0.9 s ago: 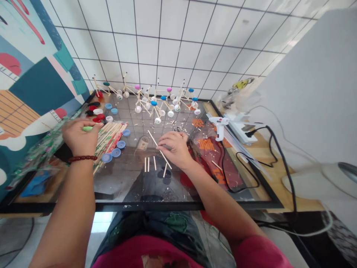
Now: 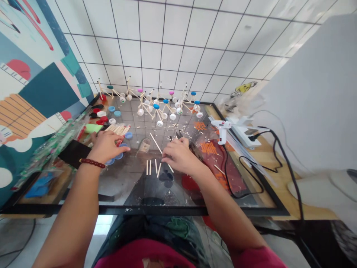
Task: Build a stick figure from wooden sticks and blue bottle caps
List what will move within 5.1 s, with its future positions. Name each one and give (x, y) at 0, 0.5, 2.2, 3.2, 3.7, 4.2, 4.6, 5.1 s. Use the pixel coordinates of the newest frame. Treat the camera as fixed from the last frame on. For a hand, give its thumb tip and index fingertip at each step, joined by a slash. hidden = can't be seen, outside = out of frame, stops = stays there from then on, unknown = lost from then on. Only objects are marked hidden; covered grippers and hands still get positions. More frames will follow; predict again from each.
white hot glue gun: (222, 127) (222, 127) (237, 110) (218, 124) (209, 127) (201, 130) stops
blue bottle cap: (130, 142) (137, 136) (140, 137) stops
left hand: (127, 148)/(122, 144) (137, 132)/(142, 133) (140, 136)/(140, 134) (138, 136)/(140, 135) stops
right hand: (162, 159)/(164, 160) (173, 145)/(170, 147) (227, 114)/(225, 116) (209, 127)/(212, 125) unknown

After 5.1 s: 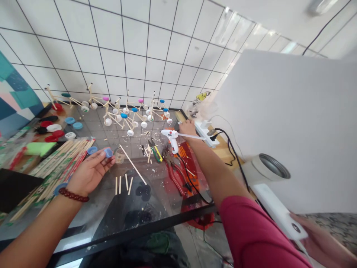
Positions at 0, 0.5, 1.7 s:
right hand: (179, 129)/(178, 130) (180, 134)/(183, 135) (207, 138)/(204, 134)

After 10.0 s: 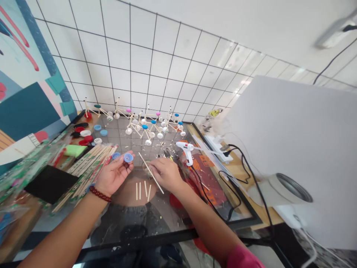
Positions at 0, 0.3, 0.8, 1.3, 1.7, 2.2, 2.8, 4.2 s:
white hot glue gun: (186, 148) (186, 148) (187, 149) (173, 156) (156, 166) (153, 167) (157, 164) (154, 170)
blue bottle cap: (128, 158) (120, 155) (123, 153) (129, 158) (132, 159) (134, 160) (131, 158) (133, 164)
left hand: (124, 158)/(128, 151) (118, 155)/(121, 147) (122, 156)/(122, 150) (128, 159)/(129, 152) (133, 162)/(132, 155) (135, 163)/(134, 155) (133, 160)/(132, 156) (133, 166)/(133, 150)
right hand: (151, 166)/(147, 166) (146, 175)/(146, 173) (187, 160)/(190, 159) unknown

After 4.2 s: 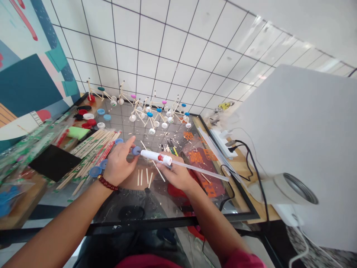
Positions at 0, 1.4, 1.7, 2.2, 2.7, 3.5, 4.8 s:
white hot glue gun: (157, 158) (199, 143) stops
blue bottle cap: (136, 150) (108, 131) (116, 134) (127, 140) (141, 152) (145, 155) (97, 132)
short wooden stick: (142, 177) (142, 177) (142, 177) (138, 181) (146, 155) (150, 157) (97, 126)
left hand: (135, 152)/(137, 136) (111, 128)/(103, 129) (119, 133)/(115, 131) (126, 140)/(127, 137) (141, 152)/(145, 147) (148, 160)/(147, 150) (96, 131)/(92, 126)
right hand: (157, 164)/(153, 160) (194, 147)/(196, 143) (197, 162)/(198, 165) (140, 179)/(143, 179) (149, 157)/(145, 156) (149, 159)/(147, 161) (122, 151)/(126, 143)

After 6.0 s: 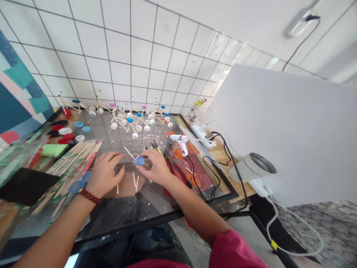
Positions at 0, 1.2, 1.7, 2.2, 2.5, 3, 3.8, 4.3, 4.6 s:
white hot glue gun: (181, 141) (179, 140) (158, 157) (149, 165) (148, 166) (159, 156) (161, 152) (175, 143) (175, 143)
blue bottle cap: (139, 161) (121, 155) (121, 155) (127, 159) (127, 161) (119, 155) (117, 157) (100, 148) (102, 148)
left hand: (127, 167)/(127, 161) (124, 158)/(121, 150) (122, 157)/(123, 149) (128, 160)/(128, 152) (129, 163)/(129, 154) (124, 158)/(118, 151) (123, 160)/(117, 153) (103, 148)/(97, 148) (103, 150)/(99, 148)
right hand: (137, 167)/(137, 159) (175, 143)/(175, 141) (153, 164)/(152, 158) (146, 174)/(143, 166) (145, 174)/(142, 167) (156, 164)/(151, 161) (157, 159)/(155, 154) (170, 146)/(169, 144) (171, 150)/(172, 146)

